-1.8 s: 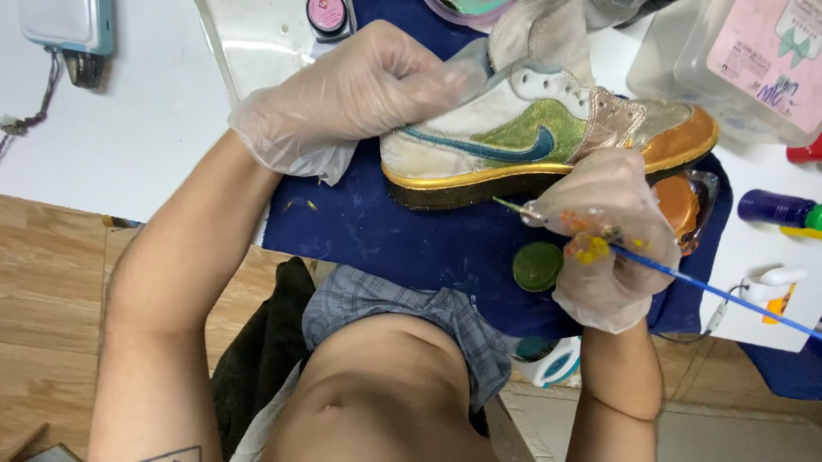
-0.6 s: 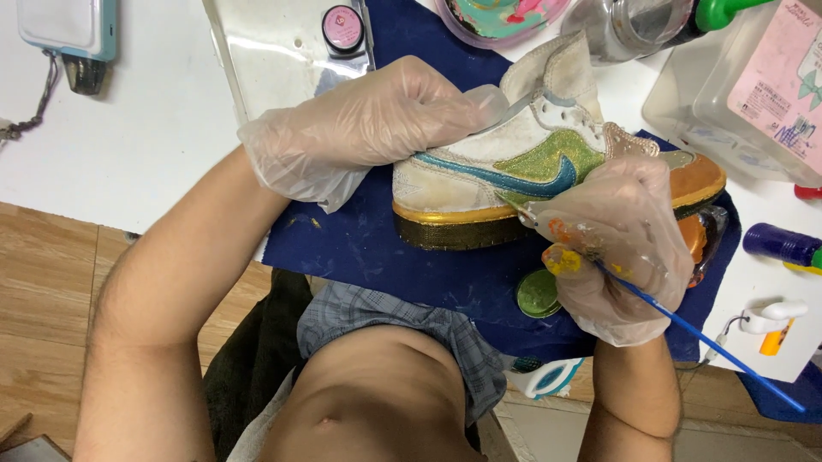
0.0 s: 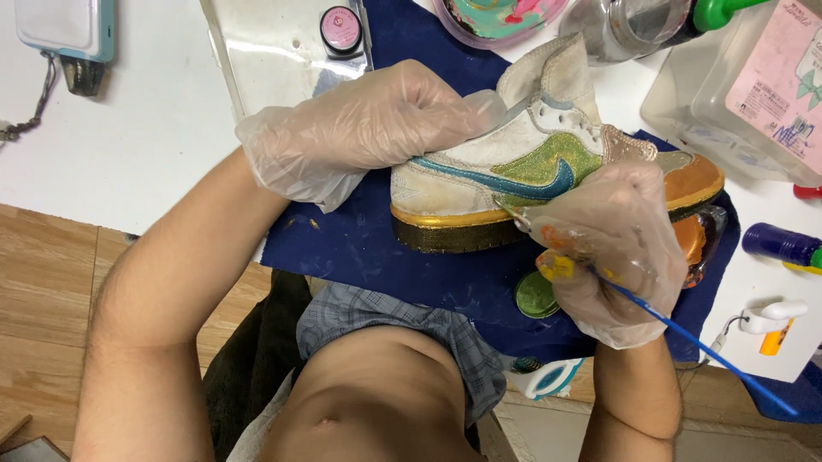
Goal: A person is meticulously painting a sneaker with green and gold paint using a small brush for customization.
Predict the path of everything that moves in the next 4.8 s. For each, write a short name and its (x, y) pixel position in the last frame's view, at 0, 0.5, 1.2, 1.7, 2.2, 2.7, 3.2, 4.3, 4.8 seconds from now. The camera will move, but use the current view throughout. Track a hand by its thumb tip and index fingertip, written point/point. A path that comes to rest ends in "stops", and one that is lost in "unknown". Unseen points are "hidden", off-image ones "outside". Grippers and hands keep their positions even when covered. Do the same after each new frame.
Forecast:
right hand: (532, 251)/(543, 237) (532, 251)/(543, 237) (538, 251)/(546, 238) (544, 254)/(553, 234) (543, 258)/(558, 246) (537, 252)/(549, 243) (538, 250)/(541, 245) (545, 247)/(551, 239) (547, 240)/(550, 249)

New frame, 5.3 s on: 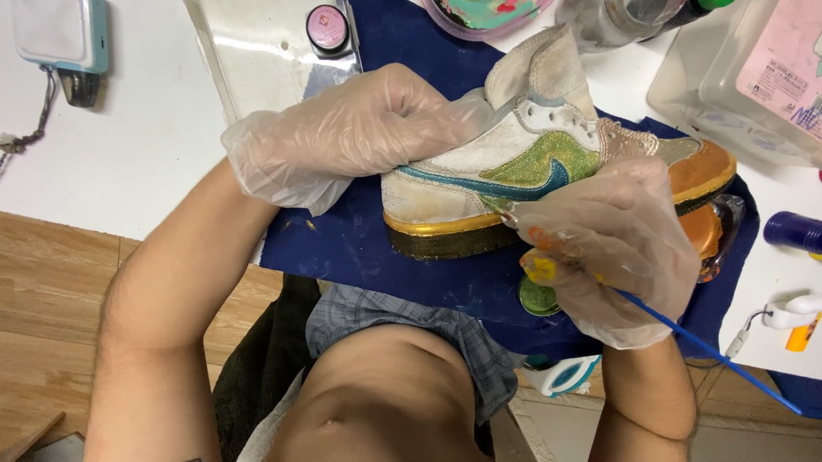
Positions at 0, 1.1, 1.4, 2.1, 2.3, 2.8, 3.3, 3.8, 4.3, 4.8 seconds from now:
thin blue paintbrush: (638, 303) (646, 310) (651, 315) (737, 403) (695, 393) (612, 359) (631, 357) (647, 353) (629, 320) (638, 316)
left hand: (478, 125)/(398, 169) (469, 131)/(401, 174) (474, 131)/(403, 172) (465, 111)/(398, 160) (464, 98)/(461, 125) (449, 109)/(435, 105) (458, 119)/(450, 117) (480, 135)/(428, 165) (481, 135)/(428, 170) (481, 136)/(442, 170)
right hand: (533, 228)/(537, 244) (523, 248)/(540, 247) (538, 258)/(541, 254) (675, 380)/(689, 369) (644, 355)/(640, 348) (552, 314)/(561, 307) (568, 312)/(567, 309) (523, 303)/(532, 280) (516, 248)/(531, 245) (528, 253)/(537, 244)

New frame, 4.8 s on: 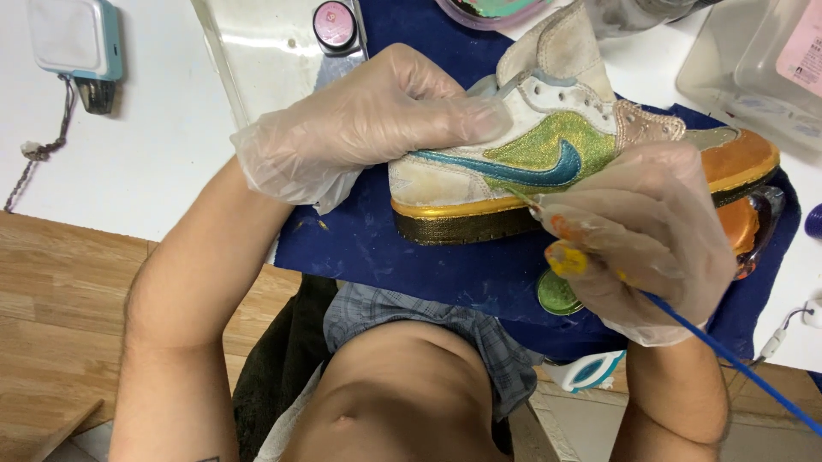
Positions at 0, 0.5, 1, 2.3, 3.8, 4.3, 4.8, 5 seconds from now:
thin blue paintbrush: (665, 308) (669, 308) (663, 308) (660, 309) (663, 303) (676, 281) (678, 274) (668, 276)
right hand: (545, 244)/(555, 235) (541, 246)/(554, 235) (535, 246)/(544, 239) (536, 244)/(540, 235) (532, 254)/(549, 232) (536, 239)/(555, 221) (538, 231)/(556, 208) (528, 228)/(540, 207)

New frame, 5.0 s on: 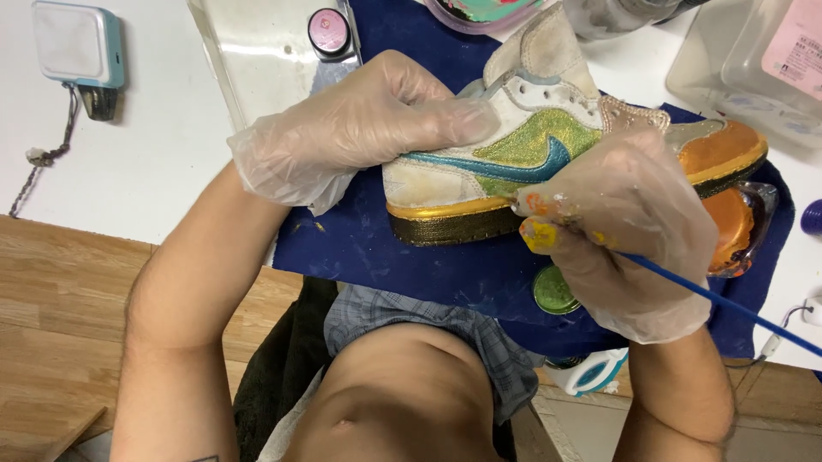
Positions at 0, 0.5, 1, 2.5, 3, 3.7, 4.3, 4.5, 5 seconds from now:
painted sneaker: (566, 151) (568, 153) (568, 156) (571, 169) (571, 147) (554, 162) (572, 168) (570, 173) (555, 156)
thin blue paintbrush: (658, 269) (667, 280) (659, 287) (738, 315) (700, 371) (648, 351) (737, 374) (706, 352) (638, 355)
left hand: (480, 126)/(435, 163) (480, 130)/(434, 164) (479, 133)/(447, 163) (484, 142)/(425, 172) (485, 107)/(471, 116) (461, 114)/(418, 142) (484, 136)/(438, 164) (489, 144)/(472, 149) (466, 113)/(463, 112)
right hand: (522, 226)/(532, 205) (527, 245)/(540, 220) (518, 241)/(528, 222) (638, 287)/(618, 282) (616, 308)/(621, 316) (578, 305)/(585, 308) (706, 359)/(685, 339) (594, 319)/(598, 304) (556, 308)/(564, 301)

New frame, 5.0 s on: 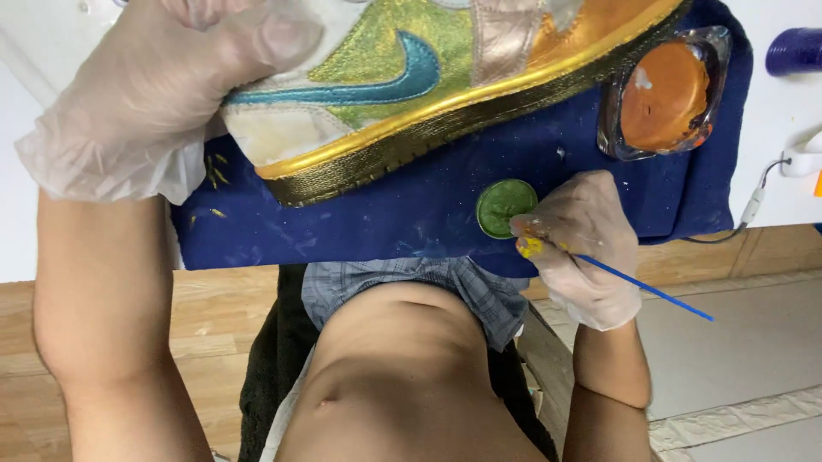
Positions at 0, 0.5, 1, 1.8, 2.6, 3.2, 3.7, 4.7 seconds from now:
thin blue paintbrush: (606, 268) (615, 269) (620, 251) (716, 232) (554, 161) (570, 166) (553, 198) (557, 198)
left hand: (299, 36)/(316, 37) (281, 39)/(239, 75) (277, 33)/(254, 64) (297, 55)/(326, 68) (307, 58)/(305, 114) (310, 56)/(282, 123) stops
right hand: (509, 239)/(517, 228) (511, 243)/(525, 235) (514, 229)/(530, 227) (604, 252)/(587, 222) (378, 172)/(410, 164) (405, 168)/(430, 151) (396, 179)/(396, 166) (401, 190)/(406, 176)

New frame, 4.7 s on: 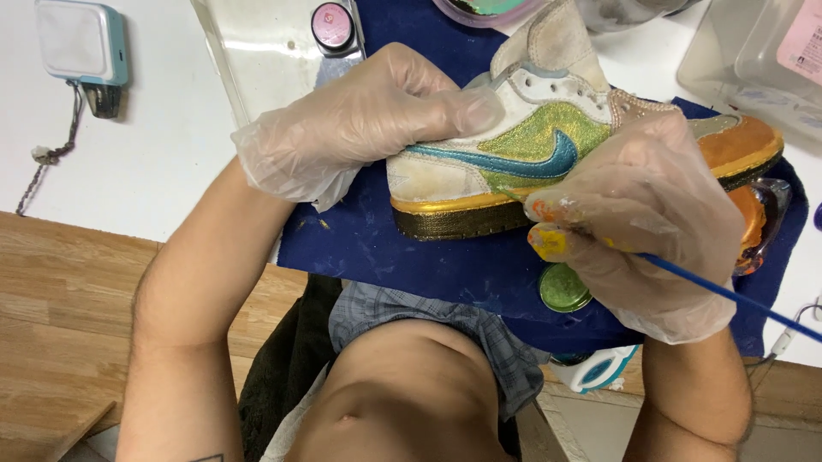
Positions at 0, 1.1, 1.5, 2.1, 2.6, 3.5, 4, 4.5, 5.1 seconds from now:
thin blue paintbrush: (672, 268) (672, 274) (665, 278) (673, 274) (668, 280) (672, 276) (678, 280) (675, 285) (681, 282)
left hand: (488, 115)/(428, 158) (486, 119)/(448, 158) (488, 118)/(421, 157) (486, 116)/(427, 158) (486, 117)/(425, 159) (484, 121)/(439, 158) (485, 119)/(430, 159) stops
right hand: (534, 231)/(541, 222) (529, 241)/(539, 225) (537, 231)/(534, 225) (545, 246)/(544, 218) (532, 242)/(536, 228) (529, 230)/(544, 220) (541, 233)/(551, 219) (531, 227)/(553, 224) (545, 238)/(546, 219)

